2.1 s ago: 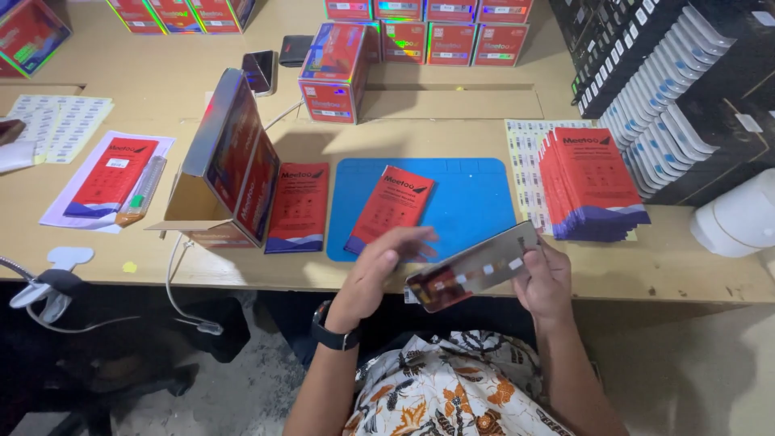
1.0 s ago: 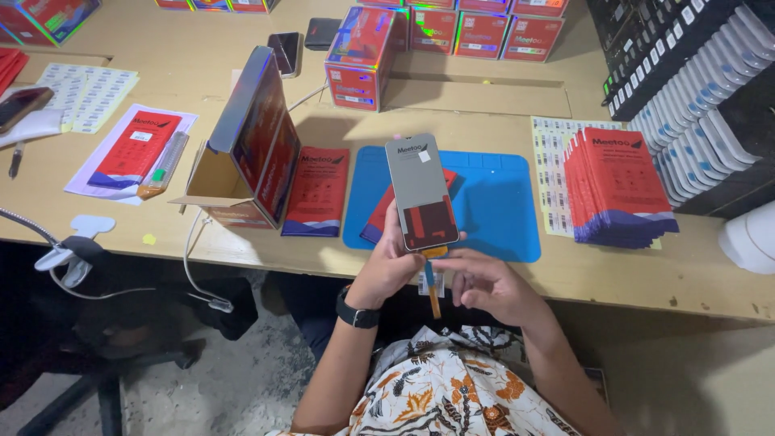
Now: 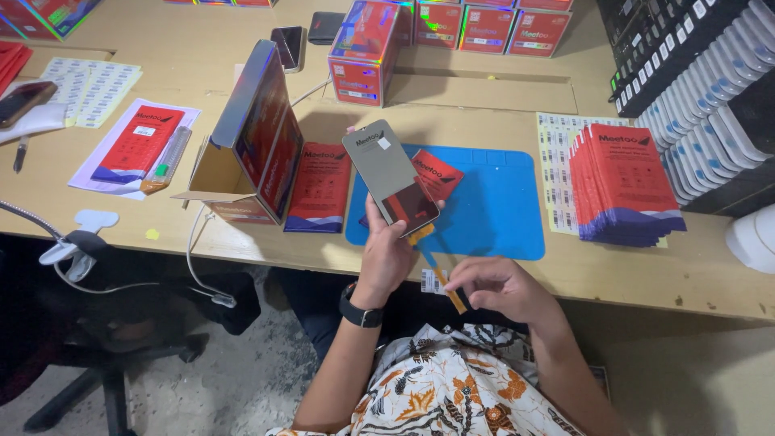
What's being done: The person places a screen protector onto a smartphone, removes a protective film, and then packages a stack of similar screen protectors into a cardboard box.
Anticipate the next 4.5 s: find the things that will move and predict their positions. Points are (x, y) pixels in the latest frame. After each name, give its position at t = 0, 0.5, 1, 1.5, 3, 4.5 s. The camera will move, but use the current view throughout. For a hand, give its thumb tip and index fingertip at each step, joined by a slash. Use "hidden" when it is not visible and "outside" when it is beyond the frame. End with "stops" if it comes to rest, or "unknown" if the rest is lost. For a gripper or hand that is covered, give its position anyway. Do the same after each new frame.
phone display panel with orange flex cable: (390, 179) (444, 194) (453, 199) (447, 198) (446, 205) (472, 252)
left hand: (407, 222)/(379, 175) (442, 260)/(436, 191) (446, 253)/(441, 194) (440, 243)/(436, 191) (449, 252)/(435, 192) (445, 284)/(465, 217)
right hand: (467, 298)/(448, 287) (467, 288)/(462, 261) (462, 280)/(459, 255) (439, 272)/(479, 204) (453, 272)/(477, 211) (515, 231)/(519, 229)

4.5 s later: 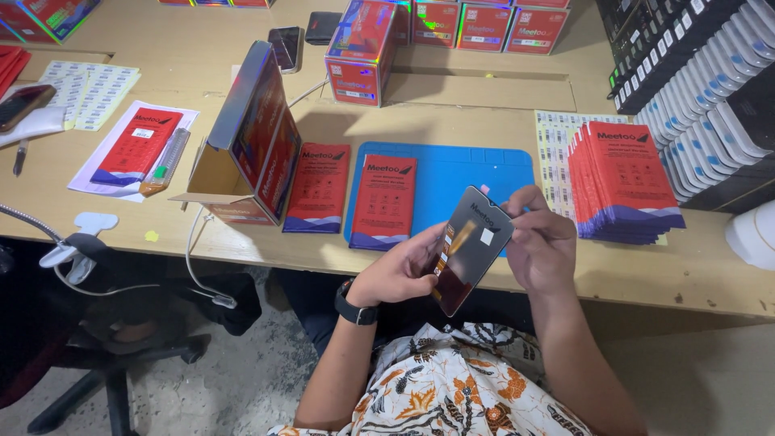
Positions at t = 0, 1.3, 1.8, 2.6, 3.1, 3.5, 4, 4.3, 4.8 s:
phone display panel with orange flex cable: (470, 251) (468, 208) (481, 221) (468, 269) (452, 283) (470, 249) (494, 230) (464, 214) (465, 216)
left hand: (443, 283)/(462, 215) (449, 254)/(452, 202) (477, 285)/(504, 260) (476, 286)/(484, 279) (430, 262)/(429, 240) (442, 258)/(444, 222) (452, 269)/(458, 263) (413, 238)/(416, 233) (418, 259)/(415, 242)
right hand: (513, 228)/(516, 227) (469, 227)/(501, 178) (485, 222)/(468, 188) (467, 262)/(450, 201) (453, 294)/(432, 224) (459, 260)/(462, 209) (495, 222)/(502, 191) (538, 211)/(531, 192) (534, 208)/(542, 202)

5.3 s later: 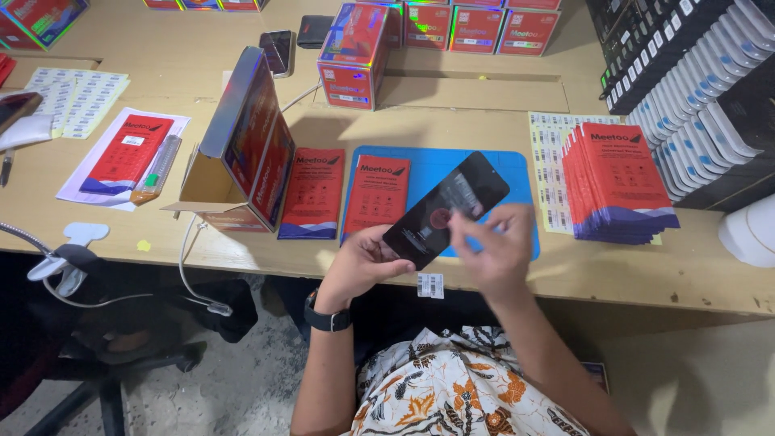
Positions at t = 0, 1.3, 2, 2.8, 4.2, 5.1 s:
phone display panel with orange flex cable: (446, 211) (454, 224) (453, 226) (453, 228) (453, 245) (461, 258)
clear printed protective film: (441, 216) (454, 262) (450, 259) (452, 249) (453, 245) (460, 248)
left hand: (412, 269)/(410, 248) (400, 260)/(407, 223) (400, 249)/(406, 209) (395, 250)/(404, 211) (394, 243)/(405, 231) (404, 250)/(412, 249)
right hand: (459, 216)/(455, 219) (524, 271)/(523, 273) (517, 273)/(515, 271) (518, 266)/(517, 265) (521, 252)/(520, 253) (532, 241)/(530, 242)

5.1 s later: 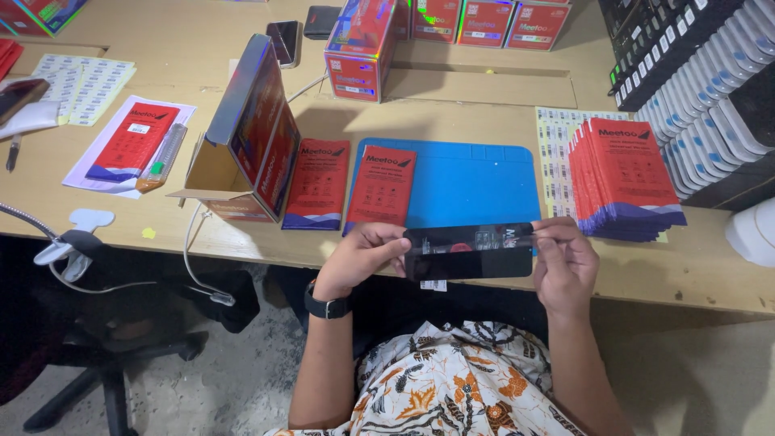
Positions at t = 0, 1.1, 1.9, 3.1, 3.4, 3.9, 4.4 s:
phone display panel with orange flex cable: (469, 252) (437, 199) (431, 197) (433, 204) (435, 204) (448, 192) (423, 180)
clear printed protective film: (467, 242) (437, 199) (431, 197) (433, 204) (435, 204) (448, 192) hidden
left hand: (411, 243)/(419, 243) (409, 241)/(401, 223) (409, 247)/(403, 207) (422, 264)/(418, 228) (422, 265)/(417, 233) (425, 239)/(412, 193) (414, 217)/(422, 183)
right hand: (541, 237)/(539, 237) (477, 270)/(476, 232) (491, 206)/(491, 171) (431, 235)/(426, 238) (444, 223)/(438, 232) (441, 233)/(437, 224) (430, 254)/(438, 202)

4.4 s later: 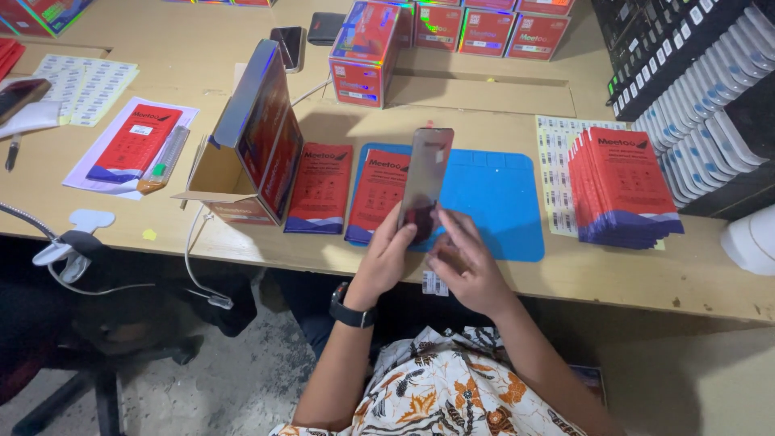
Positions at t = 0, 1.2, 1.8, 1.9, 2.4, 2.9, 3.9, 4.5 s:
phone display panel with orange flex cable: (425, 185) (424, 198) (436, 204) (435, 204) (432, 208) (428, 204) (509, 212) (554, 224)
red Meetoo pouch: (378, 196) (378, 196) (378, 196) (378, 196) (378, 196) (378, 196) (378, 196) (402, 213)
small white barcode sticker: (442, 285) (471, 258) (439, 202) (438, 202) (430, 206) (425, 203) hidden hidden
clear printed protective film: hidden hidden hidden hidden hidden hidden (509, 212) (554, 224)
left hand: (415, 222)/(424, 188) (404, 268)/(430, 212) (408, 263)/(436, 217) (406, 262)/(432, 217) (410, 266)/(438, 225) (409, 268)/(431, 216) (488, 286)/(481, 204) (422, 239)/(417, 179)
right hand: (431, 258)/(440, 207) (499, 279)/(494, 275) (434, 200)/(467, 220) (433, 201)/(468, 217) (443, 203)/(488, 165) (457, 221)/(479, 176) (488, 238)/(486, 233) (534, 246)/(535, 231)

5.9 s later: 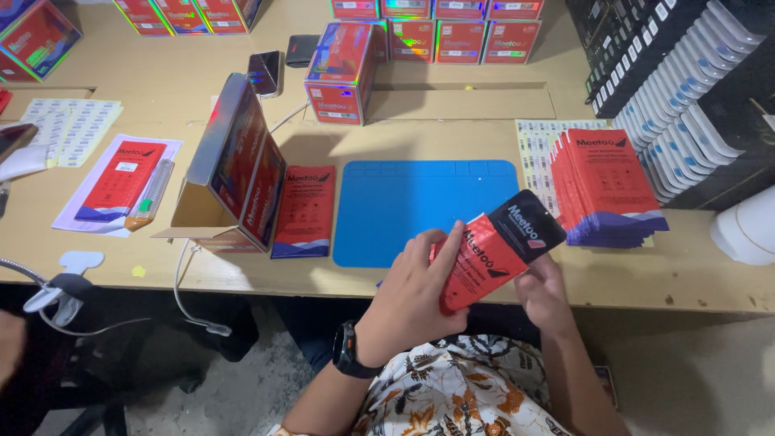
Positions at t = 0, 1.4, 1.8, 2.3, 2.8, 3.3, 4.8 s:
red Meetoo pouch: (466, 269) (622, 176) (608, 176) stops
red Meetoo pouch: (304, 211) (307, 204) (324, 209) (346, 210) (445, 249) (452, 264) (327, 221)
left hand: (460, 311)/(462, 222) (326, 241)/(324, 220) (331, 253)/(321, 216) (351, 241)/(325, 207) (430, 282)/(442, 243) (433, 293)/(453, 256) (365, 253)/(342, 232)
right hand: (514, 276)/(508, 230) (631, 181)/(652, 167) (622, 183)/(647, 169) (625, 209)/(633, 194) (515, 245)/(509, 248) (491, 276)/(489, 282) (544, 229)/(539, 226)

